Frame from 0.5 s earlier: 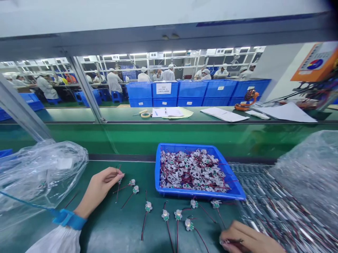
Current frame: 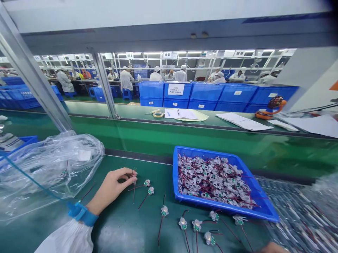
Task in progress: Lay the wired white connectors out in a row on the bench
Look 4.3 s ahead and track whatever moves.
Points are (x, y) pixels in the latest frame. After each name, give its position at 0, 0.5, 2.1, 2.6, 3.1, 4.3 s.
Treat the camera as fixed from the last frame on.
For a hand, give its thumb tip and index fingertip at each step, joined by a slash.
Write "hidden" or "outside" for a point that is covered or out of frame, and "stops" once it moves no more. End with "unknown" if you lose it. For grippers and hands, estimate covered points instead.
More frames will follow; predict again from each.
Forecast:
white connector with red and black wires: hidden (182, 184) (155, 179) (155, 179) (155, 179) hidden
left hand: (137, 177)/(137, 176) (137, 178)/(140, 177) (124, 168)/(130, 164) (183, 221)/(191, 219) (178, 202)/(182, 214) (184, 165)/(184, 166)

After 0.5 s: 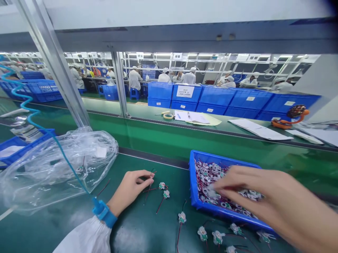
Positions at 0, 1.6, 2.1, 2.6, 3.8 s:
white connector with red and black wires: (212, 191) (171, 182) (171, 182) (171, 182) hidden
left hand: (153, 179)/(155, 179) (141, 168)/(146, 164) (211, 231)/(219, 230) (201, 210)/(205, 222) (205, 170)/(204, 171)
right hand: (219, 193)/(215, 197) (240, 218)/(238, 228) (233, 232)/(233, 233) (227, 219)/(220, 226) (314, 207)/(316, 208)

